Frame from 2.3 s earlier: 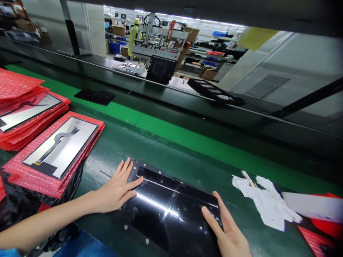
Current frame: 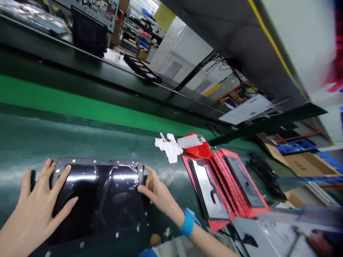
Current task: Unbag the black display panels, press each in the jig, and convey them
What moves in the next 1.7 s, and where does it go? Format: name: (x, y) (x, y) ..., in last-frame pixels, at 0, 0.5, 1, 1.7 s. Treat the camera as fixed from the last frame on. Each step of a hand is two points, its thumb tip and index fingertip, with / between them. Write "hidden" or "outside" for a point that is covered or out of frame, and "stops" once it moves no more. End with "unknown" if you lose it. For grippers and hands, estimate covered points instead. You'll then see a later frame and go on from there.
glossy black display panel: (96, 200) (103, 194) (100, 200) (96, 203)
left hand: (72, 197)/(69, 168) (45, 230)/(63, 189) (63, 217)/(62, 187) (63, 216)/(57, 187)

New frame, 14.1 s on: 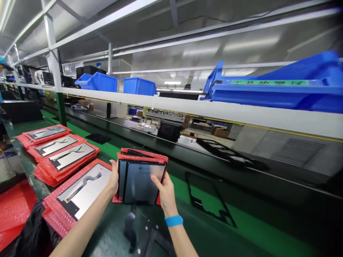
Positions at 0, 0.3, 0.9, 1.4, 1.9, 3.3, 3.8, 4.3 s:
bunch of red bubble-wrap bags: (140, 170) (141, 170) (143, 173) (143, 172) (144, 168) (13, 238) outside hidden
left hand: (121, 160)/(130, 158) (122, 157)/(129, 154) (146, 151)/(143, 152) (145, 156)/(141, 157) (145, 150)/(143, 153) (25, 229)/(18, 222) unknown
right hand: (152, 175)/(156, 166) (149, 177)/(153, 169) (149, 175)/(154, 166) (149, 175)/(154, 166) (149, 176)/(156, 166) (147, 176)/(150, 173) (146, 175)/(148, 172) (148, 183)/(154, 175)

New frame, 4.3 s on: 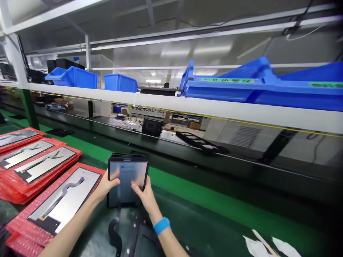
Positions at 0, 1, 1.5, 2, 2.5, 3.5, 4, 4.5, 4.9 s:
stack of black display panels: (128, 181) (121, 178) stops
left hand: (120, 177)/(119, 167) (115, 178)/(113, 174) stops
right hand: (134, 181)/(140, 172) (136, 212)/(138, 191) (139, 184)/(137, 182) (139, 198)/(139, 201) (140, 183)/(137, 182) (145, 195)/(144, 199) (142, 180)/(141, 180) (147, 186)/(146, 188) (144, 179)/(144, 180)

